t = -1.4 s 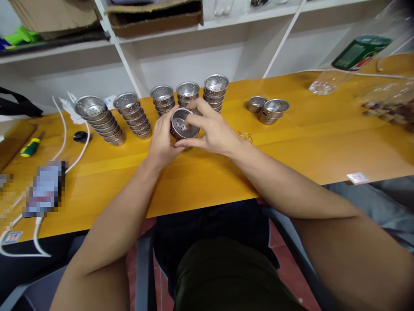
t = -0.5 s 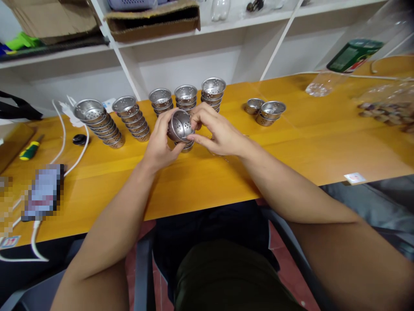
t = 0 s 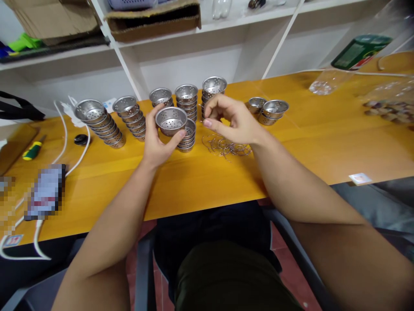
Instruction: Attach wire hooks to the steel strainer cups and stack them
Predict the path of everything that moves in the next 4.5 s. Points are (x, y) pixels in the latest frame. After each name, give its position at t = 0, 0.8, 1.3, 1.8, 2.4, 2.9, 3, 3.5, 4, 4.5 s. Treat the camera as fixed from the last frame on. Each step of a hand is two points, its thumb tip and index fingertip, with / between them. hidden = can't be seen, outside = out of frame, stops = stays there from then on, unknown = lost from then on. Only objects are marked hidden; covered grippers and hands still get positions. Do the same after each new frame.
steel strainer cup: (171, 122) (184, 124) stops
steel strainer cup: (275, 109) (275, 109) (275, 109) (275, 109) (275, 109) (275, 109) (270, 111) (263, 106) (200, 125) (198, 131)
steel strainer cup: (269, 119) (269, 119) (269, 119) (269, 119) (269, 119) (269, 119) (265, 121) (261, 117) (183, 136) (181, 139)
left hand: (184, 139)/(165, 109) (180, 130)/(178, 117) (181, 128)/(179, 120) (179, 126)/(178, 120) (170, 125)/(173, 117) (160, 122)/(168, 116) (164, 124)/(168, 116) (165, 125)/(162, 111) (197, 162)/(186, 112) (199, 162)/(188, 120)
right hand: (202, 133)/(205, 124) (189, 131)/(183, 114) (189, 132)/(182, 117) (187, 130)/(181, 117) (201, 114)/(196, 99) (264, 124)/(281, 103) (260, 128)/(276, 105) (252, 121)/(261, 99) (193, 154)/(192, 130) (191, 152)/(200, 131)

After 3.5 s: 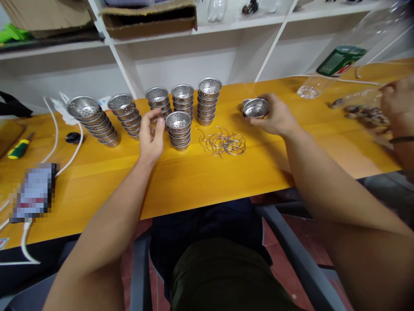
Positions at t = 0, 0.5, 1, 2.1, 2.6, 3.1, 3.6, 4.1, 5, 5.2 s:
steel strainer cup: (256, 108) (197, 124) (194, 129) (198, 136) (195, 135) (183, 127) (168, 112) (172, 110) (179, 113) (178, 110)
steel strainer cup: (254, 118) (180, 135) (177, 138) (178, 139) (176, 138) (163, 131) (151, 123) (153, 124) (153, 118) (153, 119)
left hand: (161, 124)/(159, 110) (194, 160)/(183, 111) (196, 160)/(185, 119) (199, 152)/(191, 127) (196, 151)/(187, 128) (175, 141)/(170, 117) (162, 124)/(152, 107) (167, 126)/(152, 104) (154, 119)/(143, 105) (157, 120)/(147, 104)
right hand: (246, 122)/(254, 101) (190, 152)/(189, 129) (187, 151)/(196, 130) (206, 151)/(211, 141) (202, 148)/(210, 140) (215, 125)/(220, 127) (208, 124)/(211, 122) (172, 125)/(167, 98) (172, 125)/(175, 113) (171, 123)/(171, 107)

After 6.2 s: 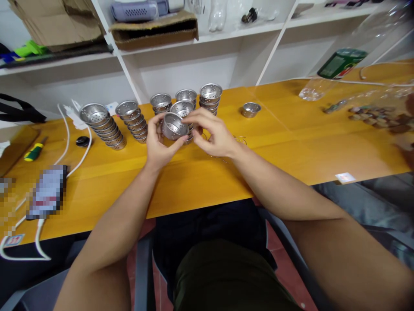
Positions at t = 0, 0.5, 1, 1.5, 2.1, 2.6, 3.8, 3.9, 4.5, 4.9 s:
steel strainer cup: (175, 126) (178, 132) (180, 134) (140, 103) (156, 93) stops
steel strainer cup: (250, 110) (250, 110) (250, 110) (250, 110) (250, 110) (250, 110) (241, 91) (224, 118) (194, 144) (194, 143)
left hand: (186, 141)/(164, 115) (183, 145)/(180, 124) (180, 144)/(180, 129) (153, 117)/(132, 87) (160, 104)/(153, 82) (166, 98)/(161, 85) (199, 150)/(195, 128) (200, 153)/(187, 119) (199, 159)/(194, 133) (198, 159)/(191, 133)
right hand: (190, 134)/(178, 123) (190, 145)/(190, 146) (191, 133)/(196, 132) (209, 134)/(221, 136) (227, 110)/(233, 116) (254, 91)/(257, 102) (219, 116)/(218, 112) (206, 136)/(205, 131) (203, 155)/(210, 152) (203, 149)/(210, 150)

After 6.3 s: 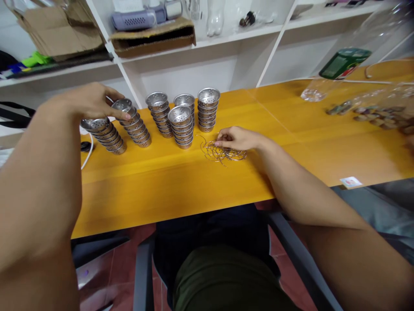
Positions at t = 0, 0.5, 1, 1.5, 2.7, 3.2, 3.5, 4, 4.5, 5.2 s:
steel strainer cup: (179, 117) (179, 117) (179, 117) (179, 117) (244, 82) (249, 90) (248, 89) (248, 89) (248, 89) (243, 85)
stack of steel strainer cups: (182, 132) (182, 132) (182, 132) (182, 130) (233, 104) (241, 107) (241, 107) (241, 107) (241, 107) (237, 103)
pile of wire hooks: (224, 152) (224, 152) (224, 152) (224, 152) (224, 152) (224, 152) (224, 152) (228, 145) (256, 148) (250, 144)
left hand: (132, 117)/(123, 103) (139, 114)/(119, 104) (144, 109)/(116, 75) (184, 146)/(171, 133) (180, 148)/(174, 141) (176, 147)/(174, 141) stops
right hand: (211, 146)/(217, 145) (211, 146)/(216, 145) (211, 143)/(215, 140) (208, 124)/(219, 102) (215, 121)/(223, 93) (226, 114)/(239, 96) (240, 108)/(254, 95) (199, 153)/(194, 140) (231, 150)/(222, 141) (233, 125)/(230, 124)

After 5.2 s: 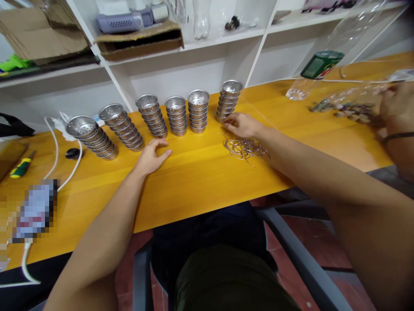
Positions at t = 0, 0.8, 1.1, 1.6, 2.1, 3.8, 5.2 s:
left hand: (170, 151)/(167, 146) (169, 150)/(167, 145) (169, 150)/(167, 145) (169, 149)/(167, 142) (159, 162)/(150, 156) unknown
right hand: (224, 126)/(221, 125) (198, 133)/(190, 128) (186, 143)/(177, 140) (179, 135)/(173, 128) (177, 153)/(172, 151) (180, 153)/(176, 153) (219, 96)/(225, 87)

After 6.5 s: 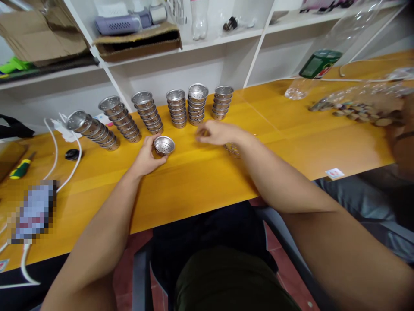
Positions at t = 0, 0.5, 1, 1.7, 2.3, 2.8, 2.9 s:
left hand: (167, 158)/(160, 136) (164, 154)/(153, 131) (167, 152)/(155, 132) (172, 154)/(157, 135) (174, 152)/(156, 129) (174, 152)/(157, 134) (174, 152)/(155, 133)
right hand: (188, 148)/(184, 138) (221, 138)/(220, 135) (217, 138)/(219, 135) (221, 138)/(218, 136) (218, 138)/(218, 138) (213, 137)/(210, 137) (211, 137)/(207, 136)

